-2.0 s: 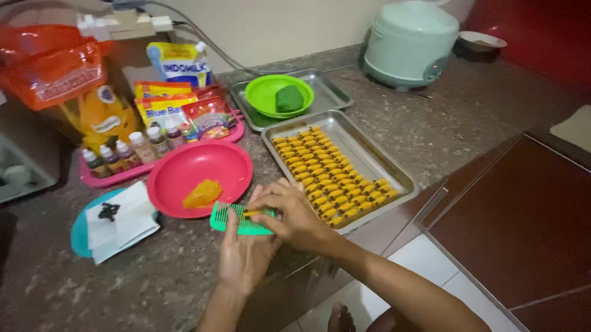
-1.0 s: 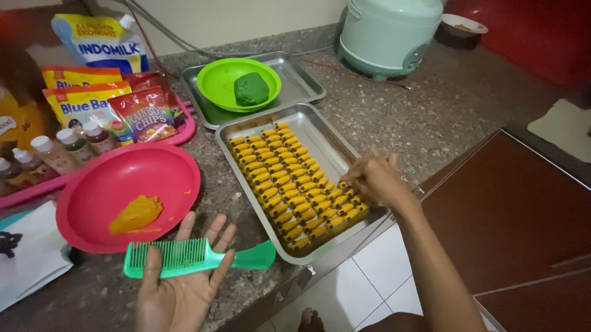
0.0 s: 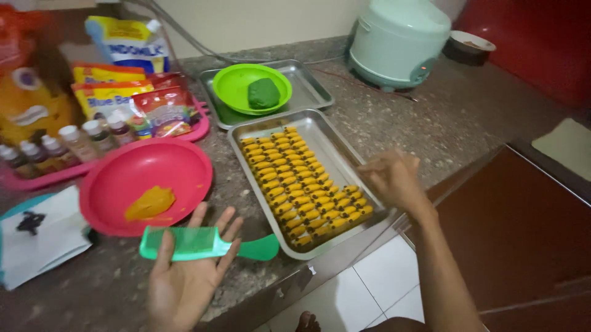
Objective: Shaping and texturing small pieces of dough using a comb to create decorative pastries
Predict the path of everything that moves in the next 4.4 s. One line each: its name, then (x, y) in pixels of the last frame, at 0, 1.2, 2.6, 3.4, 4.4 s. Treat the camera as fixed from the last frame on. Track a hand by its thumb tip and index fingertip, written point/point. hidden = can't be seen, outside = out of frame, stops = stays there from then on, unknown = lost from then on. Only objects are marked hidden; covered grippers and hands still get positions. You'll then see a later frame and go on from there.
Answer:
green plastic comb: (209, 244) (40, 220) (36, 222) (25, 222) (22, 225)
left hand: (169, 229)/(205, 203) outside/(8, 189) outside/(15, 191) outside outside
right hand: (363, 176)/(359, 174) (165, 203)/(160, 196) (36, 254)/(16, 247) (148, 200)/(151, 196) (4, 246)/(13, 235)

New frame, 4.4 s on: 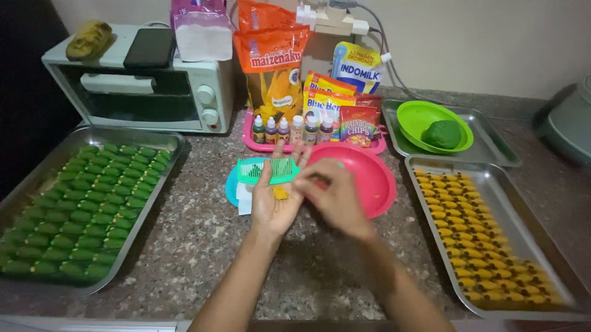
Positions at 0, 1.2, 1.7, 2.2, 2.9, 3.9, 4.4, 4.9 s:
green plastic comb: (284, 172) (296, 188) (301, 188) (310, 197) (308, 193) stops
small yellow dough pastry: (280, 193) hidden (289, 215) hidden hidden hidden (299, 215) (300, 207)
left hand: (266, 155)/(280, 139) (249, 166)/(290, 147) (255, 167)/(301, 151) (270, 181)/(268, 149) (316, 190)/(286, 161) (268, 174)/(300, 153) (259, 176)/(302, 160) (263, 179)/(288, 156)
right hand: (291, 183)/(294, 178) (264, 171)/(270, 128) (297, 148)/(287, 113) (251, 171)/(250, 135) (245, 194)/(235, 145) (277, 159)/(281, 126) (300, 142)/(285, 117) (289, 145)/(279, 119)

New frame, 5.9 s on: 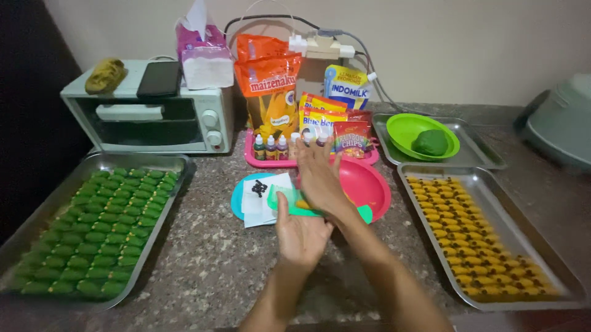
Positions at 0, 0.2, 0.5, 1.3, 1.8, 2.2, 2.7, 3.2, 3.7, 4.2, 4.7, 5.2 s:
green plastic comb: (316, 207) (321, 207) (319, 209) (312, 207) (319, 213) (315, 207) (315, 209) (319, 210) (313, 209) (214, 191) (198, 191) (200, 192)
small yellow dough pastry: (304, 204) (303, 204) (303, 205) (301, 206) (308, 204) (313, 202) (313, 206) (316, 207) (311, 206) (202, 191) (186, 192) (188, 193)
left hand: (276, 187)/(315, 177) (282, 183)/(318, 174) (297, 187)/(325, 178) (286, 182)/(309, 183) (299, 188)/(325, 180) (297, 191)/(318, 180) (301, 191)/(324, 185) (305, 188)/(328, 185) (298, 189)/(322, 182) (183, 188)/(199, 166) (166, 189)/(181, 168) (168, 189)/(183, 168)
right hand: (299, 155)/(296, 140) (290, 162)/(290, 143) (305, 147)/(301, 136) (299, 210)/(297, 202) (303, 161)/(301, 161) (321, 212)/(321, 192) (316, 212)/(317, 200) (312, 214)/(316, 202) (314, 212)/(315, 203) (291, 173)/(289, 167) (266, 179)/(260, 180) (272, 179)/(269, 179)

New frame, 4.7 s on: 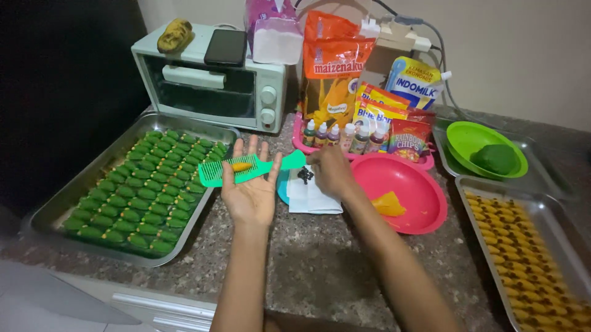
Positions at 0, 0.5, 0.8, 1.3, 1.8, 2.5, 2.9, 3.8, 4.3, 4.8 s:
green plastic comb: (252, 168) (254, 169) (253, 170) (254, 170) (256, 170) (264, 171) (307, 181) (308, 181) (273, 173) (280, 169)
small yellow dough pastry: (241, 167) (243, 168) (243, 168) (244, 168) (246, 168) (254, 169) (308, 177) (310, 177) (264, 169) (272, 167)
left hand: (223, 160)/(239, 141) (225, 161)/(241, 142) (226, 162)/(242, 142) (226, 162)/(240, 142) (230, 162)/(245, 142) (238, 161)/(255, 143) (295, 166)/(317, 156) (296, 164)/(316, 160) (249, 161)/(263, 145) (257, 158)/(272, 141)
right hand: (314, 167)/(308, 166) (322, 168)/(319, 168) (318, 162)/(317, 160) (297, 185)/(293, 183) (293, 191)/(292, 186) (331, 171)/(329, 167) (311, 173)/(311, 166) (314, 173)/(306, 169) (325, 186)/(321, 190) (329, 188)/(330, 185)

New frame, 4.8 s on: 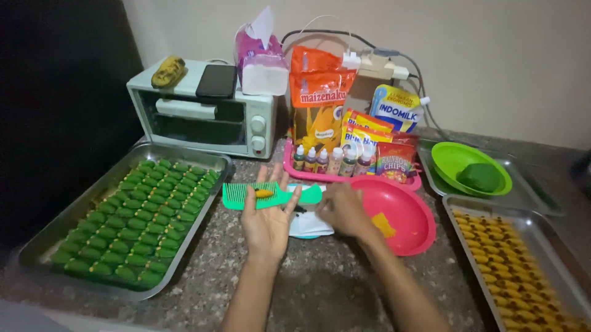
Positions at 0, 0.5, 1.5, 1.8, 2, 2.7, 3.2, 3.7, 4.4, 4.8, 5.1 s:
green plastic comb: (272, 196) (294, 201) (298, 204) (301, 205) (317, 206) (446, 277) (464, 283) (457, 281) (342, 217) (323, 216) (325, 213)
small yellow dough pastry: (264, 194) (291, 199) (299, 203) (303, 202) (315, 206) (536, 267) outside outside hidden hidden hidden
left hand: (249, 186)/(264, 169) (275, 184)/(295, 182) (283, 188)/(303, 189) (288, 189)/(307, 192) (294, 188)/(322, 187) (427, 248)/(454, 247) (446, 254)/(473, 253) (439, 251)/(468, 252) (318, 205)/(340, 188) (293, 204)/(317, 185) (294, 204)/(318, 186)
right hand: (322, 212)/(322, 209) (290, 210)/(294, 206) (294, 209)/(297, 200) (300, 206)/(298, 192) (316, 215)/(312, 194) (523, 272)/(518, 261) outside outside/(589, 312) (543, 276)/(527, 264) (395, 242)/(398, 232) (381, 241)/(386, 232)

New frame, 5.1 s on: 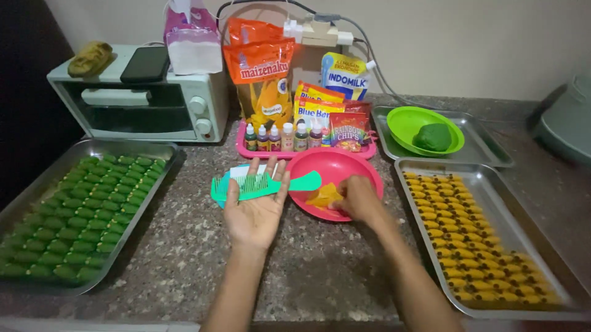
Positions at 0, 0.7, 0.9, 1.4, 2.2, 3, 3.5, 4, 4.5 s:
green plastic comb: (266, 185) (273, 189) (273, 188) (274, 189) (275, 189) (278, 190) (299, 192) (272, 186) (283, 188)
small yellow dough ball: hidden hidden (341, 193) (345, 187) hidden (270, 213) (275, 214) stops
left hand: (232, 179)/(256, 159) (240, 181)/(264, 161) (241, 181)/(264, 161) (241, 181)/(264, 162) (241, 182)/(263, 163) (245, 180)/(269, 162) (265, 180)/(288, 163) (245, 174)/(279, 154) (251, 174)/(283, 157)
right hand: (335, 208)/(339, 199) (344, 207)/(345, 203) (341, 201)/(342, 198) (345, 197)/(347, 197) (338, 193)/(334, 191) (275, 216)/(269, 207) (256, 168)/(241, 147) (260, 174)/(244, 135) (254, 156)/(247, 124)

